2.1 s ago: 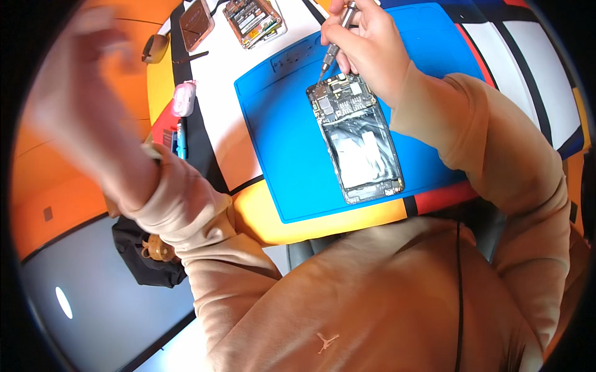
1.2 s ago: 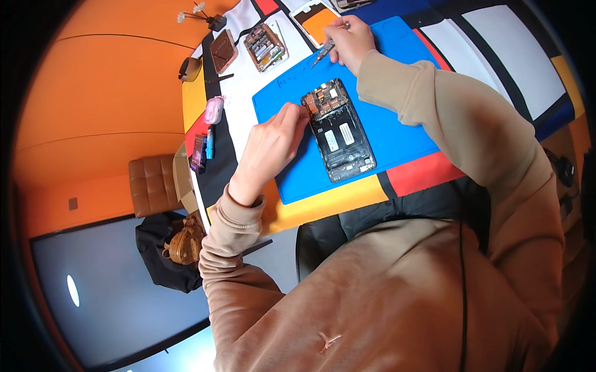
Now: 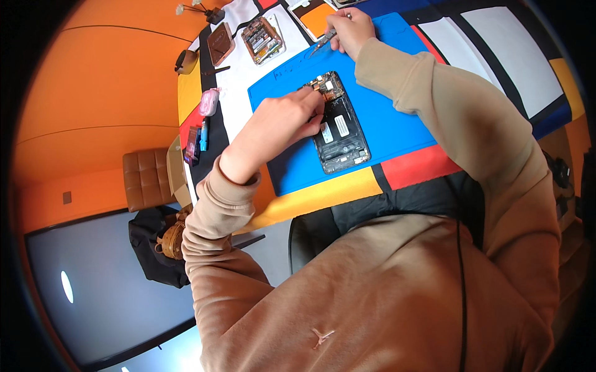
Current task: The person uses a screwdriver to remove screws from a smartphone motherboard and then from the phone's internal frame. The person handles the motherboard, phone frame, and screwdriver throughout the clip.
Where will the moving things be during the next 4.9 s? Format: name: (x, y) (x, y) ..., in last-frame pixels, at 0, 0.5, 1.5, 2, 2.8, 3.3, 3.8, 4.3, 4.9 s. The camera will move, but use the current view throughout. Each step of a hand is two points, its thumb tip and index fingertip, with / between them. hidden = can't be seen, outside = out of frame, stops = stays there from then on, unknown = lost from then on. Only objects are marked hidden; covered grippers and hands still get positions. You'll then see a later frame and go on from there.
silver precision screwdriver: (327, 37) (335, 33) (363, 42) (359, 59) (380, 59) (393, 59) (346, 64) (340, 78) (341, 78)
opened phone with black battery: (335, 124) (335, 124) (335, 124) (334, 124) (377, 100) (352, 96) (327, 93) stops
left hand: (312, 115)/(311, 106) (311, 53)/(309, 51) (303, 124)/(321, 71) (309, 139)/(312, 70) (355, 123)/(344, 61) (351, 125)/(317, 88) (325, 119)/(302, 79) stops
right hand: (327, 20)/(331, 18) (332, 17)/(336, 19) (345, 25)/(337, 27) (355, 72)/(360, 80) (374, 51)/(371, 56) (356, 20)/(344, 20) (347, 57)/(332, 43) (344, 74)/(327, 68) (340, 69)/(329, 66)

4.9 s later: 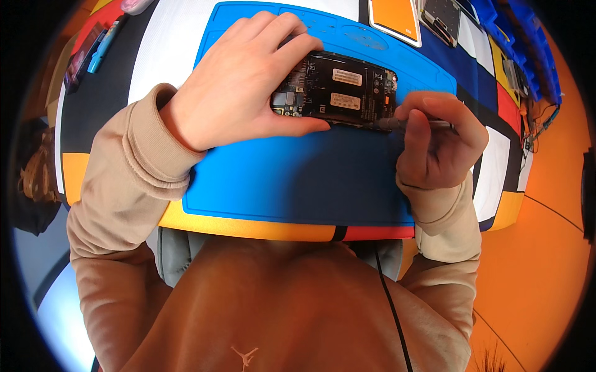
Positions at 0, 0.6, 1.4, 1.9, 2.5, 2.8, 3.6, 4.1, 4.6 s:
silver precision screwdriver: (402, 124) (420, 132) (412, 132) (408, 128) (408, 128) (411, 128) (411, 129) (412, 128) (426, 118)
right hand: (406, 110)/(407, 99) (383, 110)/(414, 134) (390, 119)/(424, 160) (383, 124)/(429, 150) (382, 129)/(431, 146) (385, 127)/(432, 145) (392, 127)/(435, 150) (404, 127)/(438, 143) (435, 107)/(471, 104)

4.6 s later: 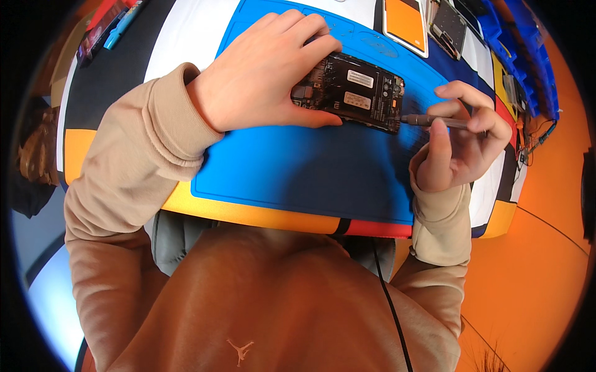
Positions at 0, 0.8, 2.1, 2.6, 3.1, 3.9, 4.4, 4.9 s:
silver precision screwdriver: (430, 121) (402, 131) (426, 66) (425, 69) (423, 81) (454, 76) (453, 75) (448, 74)
opened phone with black battery: (347, 90) (343, 88) (339, 94) (342, 90) (349, 84) (373, 77) stops
left hand: (318, 108)/(340, 53) (314, 111)/(336, 51) (314, 122)/(339, 52) (312, 123)/(354, 45) (324, 115)/(359, 18) (307, 42)/(331, 39) (317, 40)/(334, 31) (322, 48)/(338, 17)
right hand: (439, 112)/(471, 111) (369, 132)/(372, 122) (412, 58)/(402, 50) (408, 61)/(396, 56) (393, 85)/(395, 91) (433, 56)/(415, 54) (434, 53)/(410, 53) (427, 53)/(402, 49)

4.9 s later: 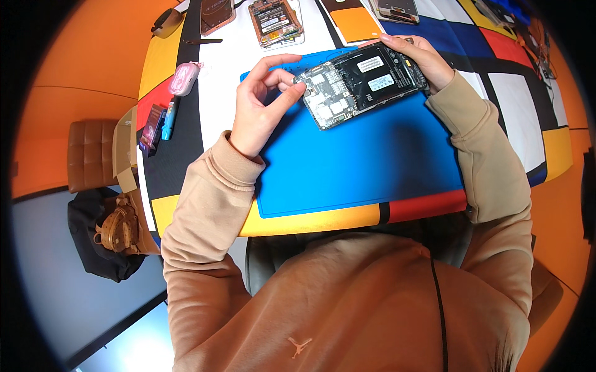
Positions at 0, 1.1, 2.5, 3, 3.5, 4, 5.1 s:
silver precision screwdriver: (411, 42) (413, 68) (430, 46) (428, 17) (422, 2) outside (388, 56)
opened phone with black battery: (359, 84) (353, 83) (346, 16) stops
phone frame with screen and orange flex cable: (396, 7) (396, 7) (396, 7) outside outside outside (334, 52)
gold-rimmed phone back cover: (374, 1) (374, 1) (374, 1) (374, 1) (370, 1) outside (297, 75)
left hand: (303, 88)/(301, 59) (293, 80)/(295, 62) (278, 72)/(294, 69) (283, 72)/(298, 70) (287, 71)/(301, 69) (291, 70)/(305, 70) (307, 92)/(320, 88)
right hand: (381, 38)/(369, 47) (375, 45)/(368, 56) (406, 16)/(390, 12) (402, 15)/(417, 19) outside/(390, 8) outside (363, 50)/(346, 59)

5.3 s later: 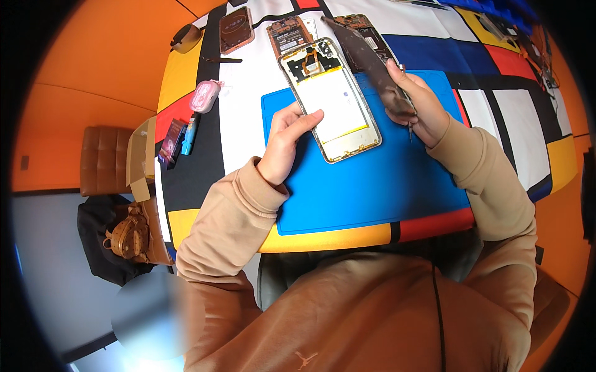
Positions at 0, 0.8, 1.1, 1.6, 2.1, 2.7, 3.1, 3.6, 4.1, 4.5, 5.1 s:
silver precision screwdriver: (407, 100) (417, 141) (416, 139) hidden hidden hidden hidden hidden hidden (384, 130) (386, 140)
phone frame with screen and orange flex cable: (371, 67) (414, 58) (415, 63) (402, 72) (395, 74) (396, 70) (381, 89) (373, 126) (367, 163) (351, 147) (366, 176)
gold-rimmed phone back cover: (330, 100) (323, 97) (319, 96) (301, 86) (290, 78) (285, 78) (272, 78) (286, 76) (280, 81) (264, 84) (338, 111)
silver battery with yellow edges: (332, 105) (326, 104) (322, 101) (306, 90) (299, 82) (297, 80) (285, 79) (294, 77) (287, 86) (262, 82) (342, 121)
left hand: (317, 112)/(331, 103) (305, 108)/(320, 96) (299, 106)/(314, 97) (287, 98)/(299, 90) (301, 99)/(305, 99) (307, 96)/(307, 97) (295, 92)/(300, 92) (308, 101)/(308, 89) (264, 87)/(281, 82) (247, 90)/(263, 82) (325, 121)/(334, 128)
right hand: (388, 60)/(378, 91) (420, 70)/(427, 105) (427, 70)/(425, 109) (435, 80)/(424, 123) (431, 81)/(429, 127) (422, 72)/(428, 121) (424, 101)/(425, 138) (392, 114)/(353, 125) (375, 157)/(364, 153) (363, 151)/(383, 159) (360, 158)/(347, 81)

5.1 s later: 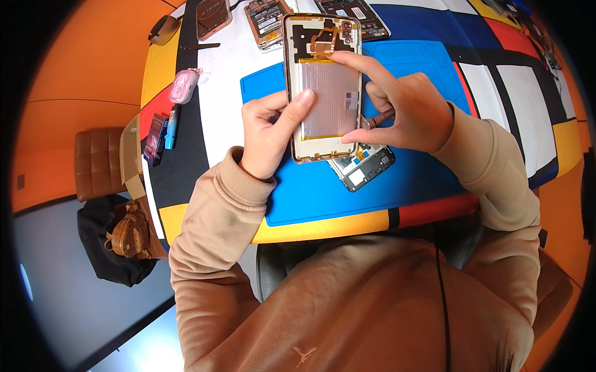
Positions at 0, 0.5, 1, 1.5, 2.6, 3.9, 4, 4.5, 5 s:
silver precision screwdriver: (380, 118) (390, 118) (388, 80) (374, 77) (370, 85) (425, 25) (429, 24) (426, 27) (423, 24)
gold-rimmed phone back cover: (322, 88) (314, 88) (292, 77) (267, 71) (284, 69) (381, 10) (384, 10) stops
silver battery with yellow edges: (328, 99) (330, 110) (331, 93) (346, 124) (342, 136) stops
left hand: (308, 100)/(320, 108) (278, 80)/(311, 103) (250, 69)/(284, 80) (228, 73)/(248, 66) (247, 71)/(262, 70) (259, 75)/(272, 65) (260, 75)/(273, 65) (266, 76)/(278, 70) (287, 103)/(284, 111)
right hand: (352, 139)/(331, 54) (354, 128)/(346, 79) (356, 94)/(363, 81) (356, 89)/(348, 91) (350, 95)/(339, 99) (420, 27)/(422, 19) (423, 26)/(425, 17) (420, 27)/(419, 16) (412, 27)/(409, 19)

